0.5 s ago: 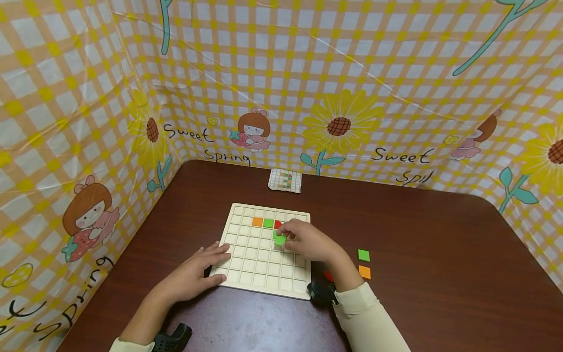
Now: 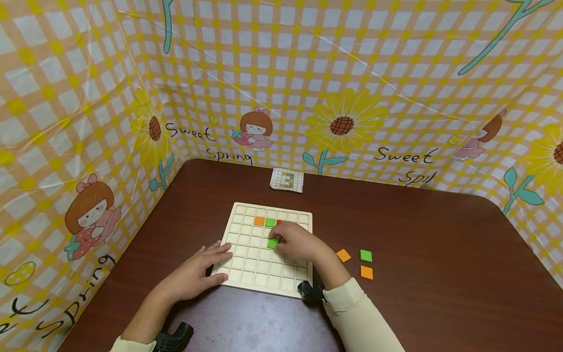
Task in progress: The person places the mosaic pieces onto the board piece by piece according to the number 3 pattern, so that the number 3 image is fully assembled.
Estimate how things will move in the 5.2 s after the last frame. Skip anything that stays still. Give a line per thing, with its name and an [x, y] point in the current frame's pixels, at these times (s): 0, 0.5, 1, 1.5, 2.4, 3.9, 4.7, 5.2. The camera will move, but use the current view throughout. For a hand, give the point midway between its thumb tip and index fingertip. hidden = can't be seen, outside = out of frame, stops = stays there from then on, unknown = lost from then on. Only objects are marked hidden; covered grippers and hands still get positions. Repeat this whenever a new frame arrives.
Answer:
green square mosaic tile: [366, 256] [366, 256] [366, 256] [366, 256] [366, 255] [360, 251] [307, 245] [285, 249]
right hand: [288, 242] [281, 242] [282, 241] [316, 240] [377, 252] [372, 250] [322, 243] [299, 249]

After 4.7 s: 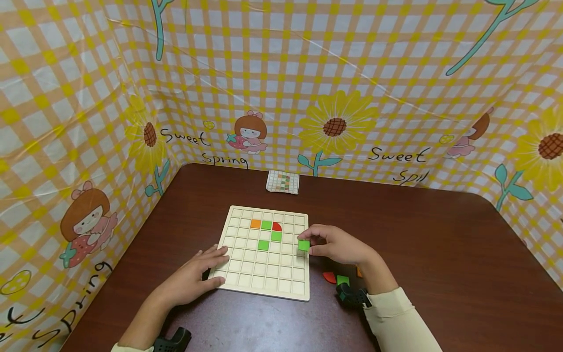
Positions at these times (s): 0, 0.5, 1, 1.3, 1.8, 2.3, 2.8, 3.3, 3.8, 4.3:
green square mosaic tile: [304, 245] [282, 250] [276, 258] stops
orange square mosaic tile: [340, 255] [340, 255] [340, 255] [340, 255] [340, 255] [340, 255] [340, 256] [339, 255] [334, 247] [311, 240]
right hand: [318, 244] [295, 250] [291, 256] [288, 256] [300, 248] [349, 245] [354, 254] [353, 253] [348, 246] [325, 239]

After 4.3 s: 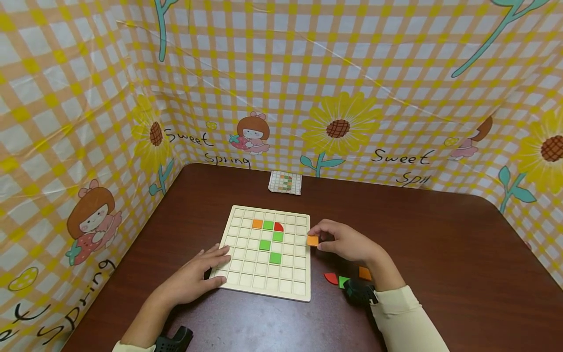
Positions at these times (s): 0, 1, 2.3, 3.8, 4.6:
orange square mosaic tile: [313, 241] [283, 245] [277, 247] stops
orange square mosaic tile: [364, 273] [364, 273] hidden [365, 273] [346, 263]
right hand: [327, 240] [298, 244] [308, 239] [376, 271] [360, 262]

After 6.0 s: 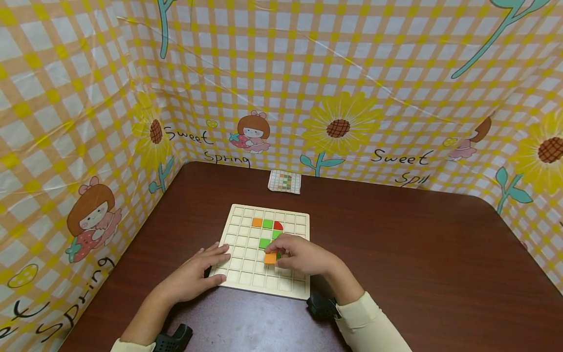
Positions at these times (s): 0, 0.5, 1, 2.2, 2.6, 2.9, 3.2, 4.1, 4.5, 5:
orange square mosaic tile: [270, 258] [256, 265] [248, 264] stops
green square mosaic tile: [344, 282] [344, 282] [344, 282] [344, 282] [344, 282] [344, 282] [343, 281] [340, 274] [323, 265] [298, 261]
right hand: [285, 257] [273, 262] [266, 262] [331, 260] [353, 263] [358, 273] [357, 279] [353, 273] [337, 264] [312, 260]

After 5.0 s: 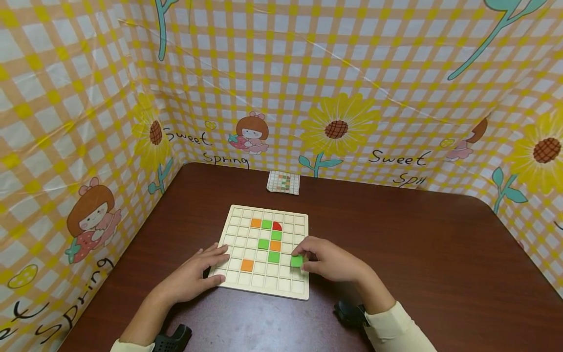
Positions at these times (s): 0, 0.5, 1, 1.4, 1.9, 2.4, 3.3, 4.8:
green square mosaic tile: [296, 261] [273, 262] [262, 266] stops
red quarter-circle mosaic tile: [330, 276] [330, 276] [330, 276] [330, 276] hidden hidden [331, 274] [309, 264]
right hand: [311, 260] [288, 261] [278, 264] [276, 266] [288, 262] [330, 264] [344, 271] [321, 263]

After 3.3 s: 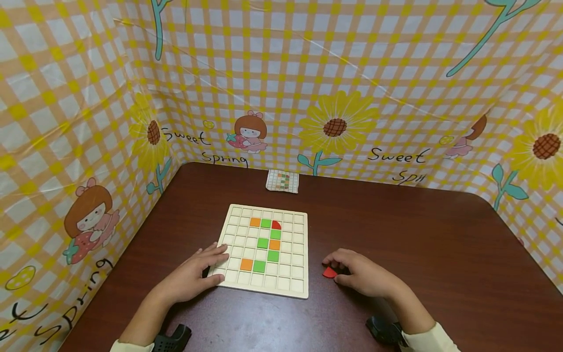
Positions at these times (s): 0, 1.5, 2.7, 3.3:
red quarter-circle mosaic tile: [330, 273] [308, 263] [275, 268] [270, 268]
right hand: [343, 270] [321, 262] [290, 265] [285, 265]

